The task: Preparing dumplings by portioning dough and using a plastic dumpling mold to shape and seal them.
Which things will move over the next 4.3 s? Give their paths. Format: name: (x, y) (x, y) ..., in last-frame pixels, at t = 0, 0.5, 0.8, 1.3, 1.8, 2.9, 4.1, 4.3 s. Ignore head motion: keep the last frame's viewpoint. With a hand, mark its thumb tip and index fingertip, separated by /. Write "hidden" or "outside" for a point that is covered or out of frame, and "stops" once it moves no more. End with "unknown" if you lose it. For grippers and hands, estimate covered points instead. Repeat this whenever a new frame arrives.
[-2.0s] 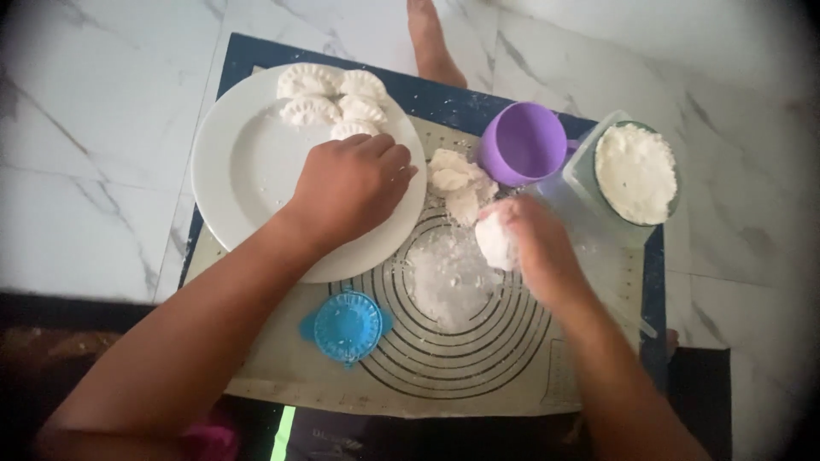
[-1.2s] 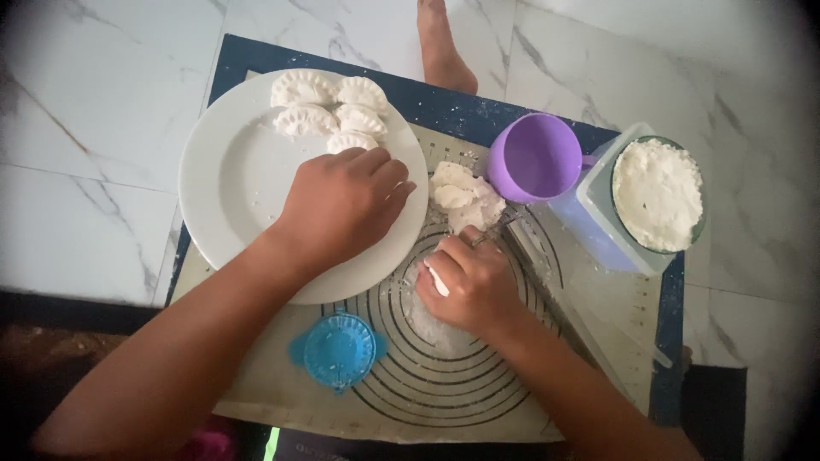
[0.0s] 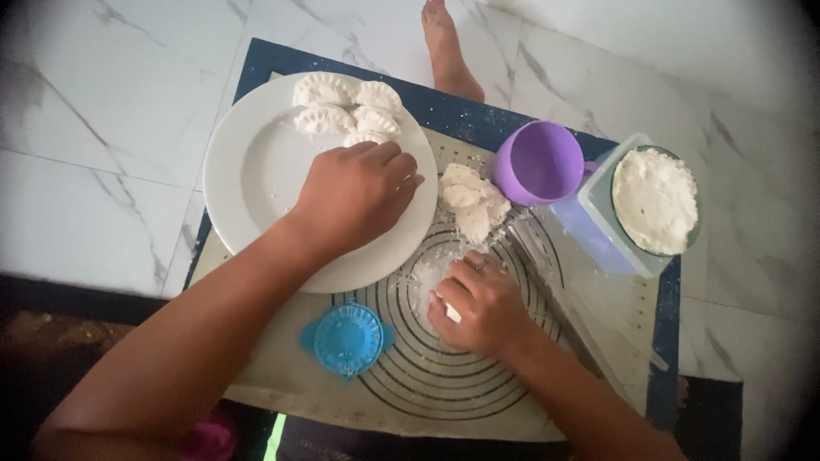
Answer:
white dough ball: (456, 309) (468, 273) (479, 266) (446, 281) (480, 255) (474, 281) (582, 132) (616, 107)
right hand: (432, 289)/(445, 296) (448, 257)/(459, 271) (473, 277)/(478, 241) (421, 265)/(432, 266) (467, 248)/(472, 241) (445, 271)/(458, 272) (578, 149)/(591, 102) (601, 134)/(626, 77)

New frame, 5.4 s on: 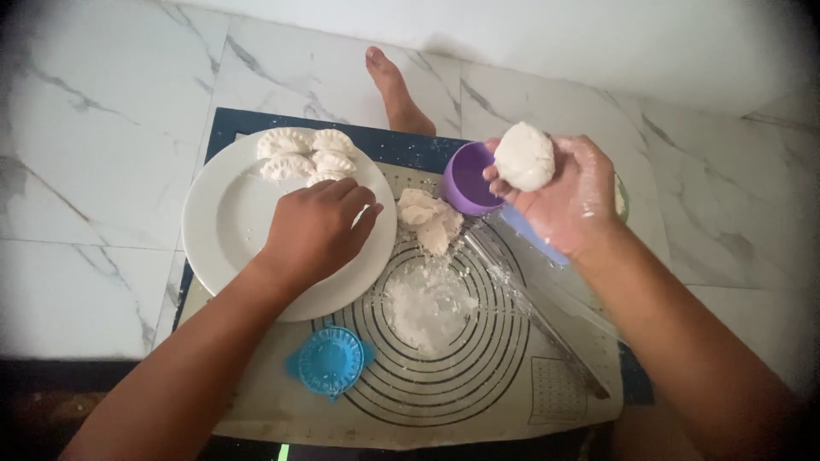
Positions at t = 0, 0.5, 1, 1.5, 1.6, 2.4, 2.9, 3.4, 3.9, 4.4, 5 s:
white dough ball: (524, 156) (468, 247) (453, 296) (434, 316) (432, 312) (442, 276) (431, 317) (421, 296) (461, 263) (443, 302) (443, 315)
right hand: (553, 129)/(532, 127) (465, 221)/(442, 226) (428, 289)/(442, 293) (410, 298)/(429, 307) (411, 293)/(431, 306) (435, 275)/(429, 259) (399, 309)/(409, 313) (398, 277)/(405, 293) (469, 262)/(457, 246) (412, 326)/(409, 281) (420, 318)/(423, 291)

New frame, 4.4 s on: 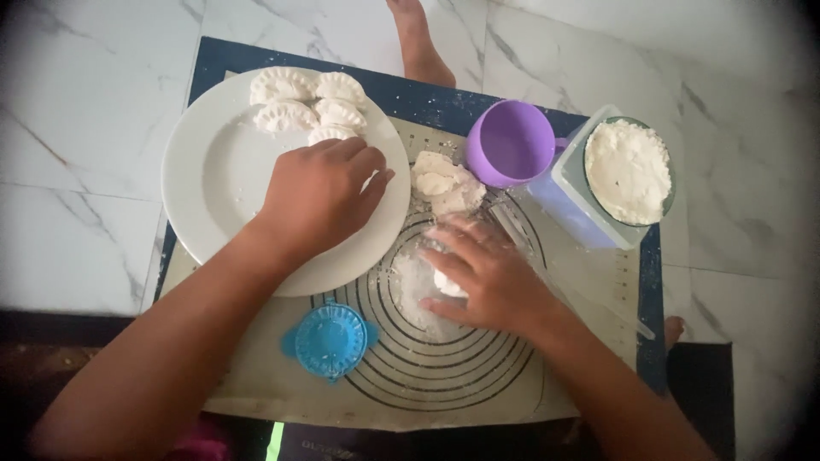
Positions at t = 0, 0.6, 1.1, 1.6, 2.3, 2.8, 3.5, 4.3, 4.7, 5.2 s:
white dough ball: (455, 278) (453, 291) (457, 306) (491, 276) (462, 301) (467, 314) (468, 317) (457, 316) (459, 315) (457, 323)
right hand: (420, 302)/(419, 252) (428, 292)/(433, 264) (436, 307)/(442, 287) (485, 273)/(471, 258) (457, 335)/(474, 281) (462, 342)/(480, 339) (537, 320)/(538, 266) (429, 333)/(462, 258) (427, 333)/(463, 232) (430, 331)/(456, 279)

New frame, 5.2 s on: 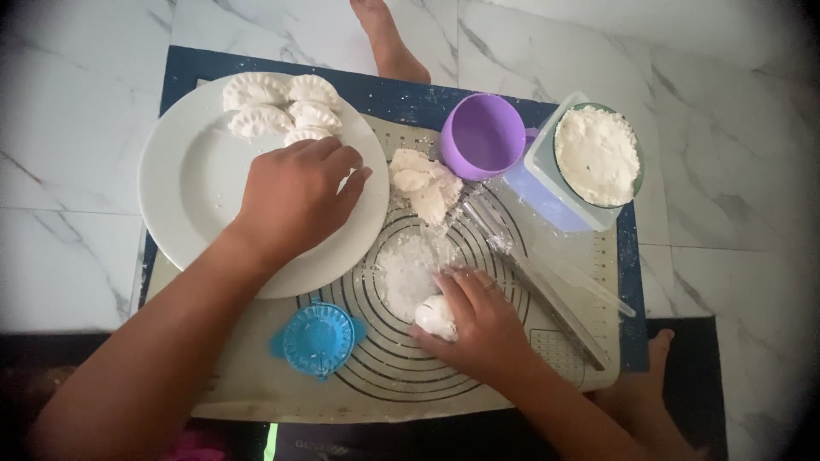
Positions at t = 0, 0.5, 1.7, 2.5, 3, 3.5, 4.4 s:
white dough ball: (439, 318) (446, 321) (449, 269) (454, 298) (448, 295) (461, 255) (426, 283)
right hand: (413, 328)/(436, 275) (425, 324)/(422, 312) (434, 254)/(442, 248) (424, 303)/(429, 282) (425, 275)/(438, 288) (444, 233)/(451, 238) (395, 264)/(412, 272)

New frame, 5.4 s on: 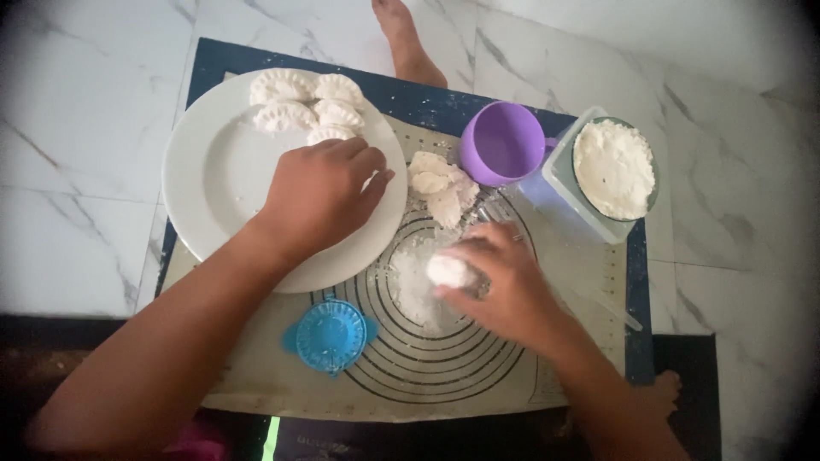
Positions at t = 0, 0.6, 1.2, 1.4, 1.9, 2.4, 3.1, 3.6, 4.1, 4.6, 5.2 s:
white dough ball: (451, 270) (424, 282) (490, 257) (483, 271) (468, 283) (464, 288) (468, 274) (474, 251) (466, 262) (465, 276) (529, 251)
right hand: (441, 283)/(444, 252) (400, 265)/(412, 274) (480, 262)/(483, 232) (453, 280)/(467, 238) (442, 283)/(456, 246) (431, 292)/(451, 258) (444, 265)/(449, 261) (471, 263)/(468, 231) (440, 287)/(454, 235) (442, 262)/(452, 261) (550, 230)/(522, 223)

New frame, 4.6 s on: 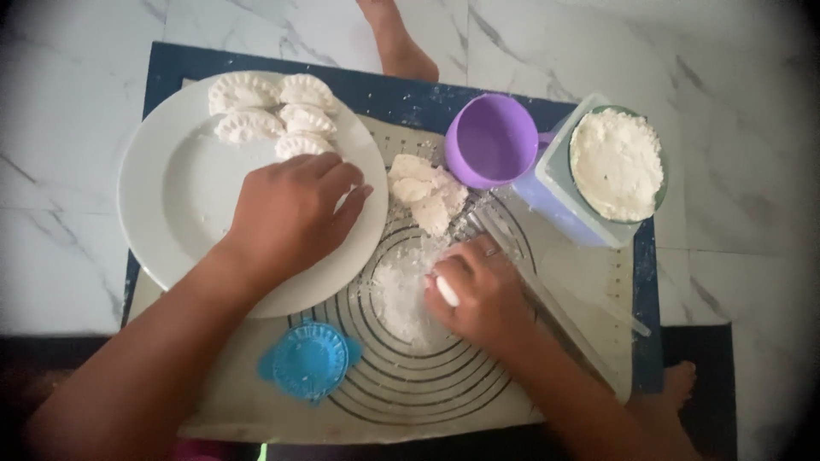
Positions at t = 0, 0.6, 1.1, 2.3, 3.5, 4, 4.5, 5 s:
white dough ball: (452, 288) (518, 266) (484, 278) (394, 266) (487, 248) (465, 255) (463, 236) (455, 262)
left hand: (352, 187)/(354, 181) (352, 183)/(354, 178) (348, 187)/(351, 179) (350, 187)/(350, 179) (344, 183)/(348, 178) (355, 193)/(352, 189) (331, 178)/(333, 173) (329, 172)/(330, 167)
right hand: (427, 275)/(439, 272) (541, 244)/(511, 235) (459, 276)/(478, 257) (368, 276)/(386, 241) (501, 223)/(482, 202) (473, 207)/(464, 229) (498, 202)/(455, 180) (450, 223)/(448, 228)

